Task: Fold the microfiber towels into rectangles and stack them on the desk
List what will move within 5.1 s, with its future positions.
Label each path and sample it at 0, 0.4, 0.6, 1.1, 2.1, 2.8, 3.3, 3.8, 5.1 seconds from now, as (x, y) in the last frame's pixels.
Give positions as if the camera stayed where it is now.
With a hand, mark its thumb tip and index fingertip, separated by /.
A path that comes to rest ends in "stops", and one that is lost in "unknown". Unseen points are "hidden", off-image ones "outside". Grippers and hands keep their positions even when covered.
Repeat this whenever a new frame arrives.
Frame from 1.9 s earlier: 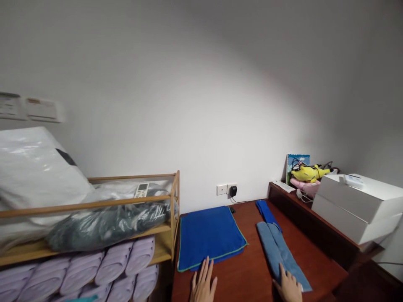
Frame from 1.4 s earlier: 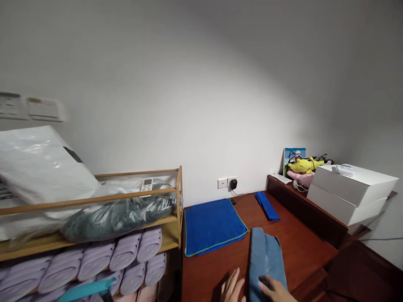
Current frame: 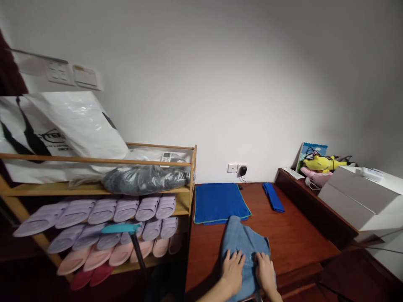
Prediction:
gray-blue microfiber towel: (244, 254) (236, 258) (238, 260) (243, 259) (248, 257) (252, 260) (256, 261) (253, 259) (251, 258)
left hand: (246, 277)/(247, 255) (206, 279)/(210, 263) (220, 272)/(222, 257) (221, 279)/(222, 256) (221, 272)/(220, 251) (179, 287)/(186, 260) (208, 261)/(213, 245) (199, 250)/(200, 236) (199, 249)/(199, 234)
right hand: (262, 263)/(255, 257) (270, 255)/(263, 252) (270, 257)/(263, 253) (279, 257)/(273, 252) (292, 250)/(288, 248) (299, 247)/(295, 247) stops

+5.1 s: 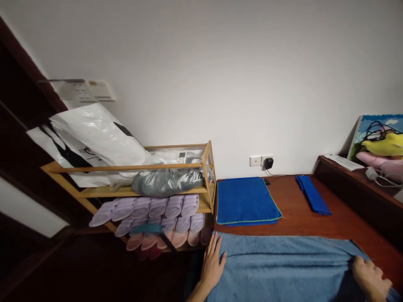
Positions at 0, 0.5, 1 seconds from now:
left hand: (222, 253)/(221, 237) (221, 252)/(222, 236) (214, 232)/(213, 228)

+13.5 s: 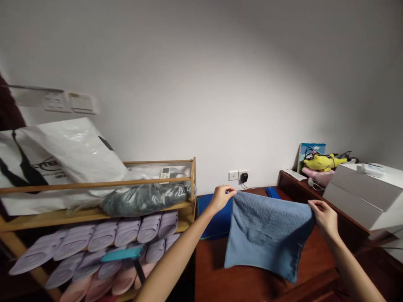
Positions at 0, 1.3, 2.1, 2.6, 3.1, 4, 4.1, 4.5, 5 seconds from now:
gray-blue microfiber towel: (268, 231) (247, 249) (236, 278) (233, 256) (234, 260) (235, 262) (235, 262) (238, 260) (238, 261)
left hand: (236, 192)/(237, 192) (201, 225)/(197, 220) (205, 226)/(204, 226) (207, 218)/(205, 218) (215, 284)/(221, 261) outside outside outside outside
right hand: (308, 201)/(310, 203) (300, 208)/(298, 211) (260, 215)/(262, 222) (250, 216)/(251, 216) (256, 260)/(253, 248) (270, 278)/(272, 282) (270, 276)/(273, 283) (276, 267)/(281, 278) (280, 280)/(284, 288)

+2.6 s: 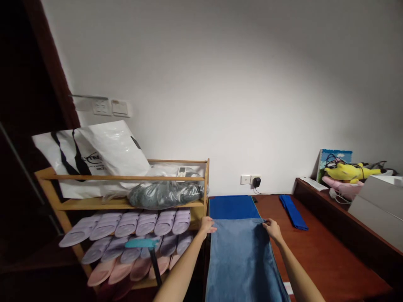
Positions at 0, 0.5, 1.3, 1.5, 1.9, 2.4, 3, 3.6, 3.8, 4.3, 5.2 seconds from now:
gray-blue microfiber towel: (242, 262) (244, 266) (245, 269) (245, 269) (248, 266) (248, 268) (248, 269) (243, 262) (242, 259) (239, 247) (240, 261)
left hand: (218, 218)/(216, 219) (224, 287)/(231, 265) outside outside outside outside (234, 290)/(237, 269) (231, 254)/(230, 238) (232, 250)/(229, 238) (227, 235)/(226, 223) (229, 244)/(228, 231)
right hand: (262, 223)/(263, 222) (267, 271)/(264, 257) (283, 293)/(285, 298) (283, 291)/(286, 300) (289, 282)/(295, 295) (293, 297)/outside (262, 279)/(265, 260) (251, 253)/(254, 239) (251, 247)/(255, 239) (248, 236)/(250, 225) unknown

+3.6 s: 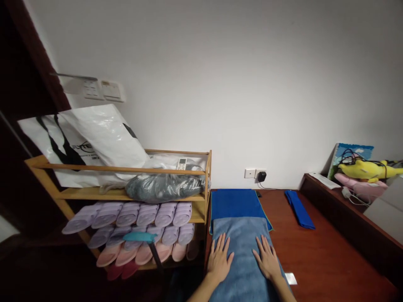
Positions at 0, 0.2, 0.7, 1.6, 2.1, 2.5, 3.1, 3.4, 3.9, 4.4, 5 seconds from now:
gray-blue microfiber towel: (244, 260) (244, 257) (240, 243) (242, 259) (242, 286) (243, 296) (243, 285) (246, 284) (250, 268) (245, 254) (241, 245)
stack of green-edged royal blue towels: (237, 206) (237, 206) (237, 206) (237, 206) (243, 229) (243, 246) stops
left hand: (233, 252)/(231, 235) (234, 248)/(230, 235) (229, 230)/(228, 219) (230, 240)/(229, 227) (229, 267)/(229, 248) (223, 287)/(225, 270) (212, 270)/(208, 266) (210, 265)/(204, 262) (212, 226)/(209, 229) (213, 208)/(211, 210) (220, 201)/(220, 202)
right hand: (254, 251)/(257, 237) (254, 245)/(257, 236) (251, 232)/(253, 221) unknown

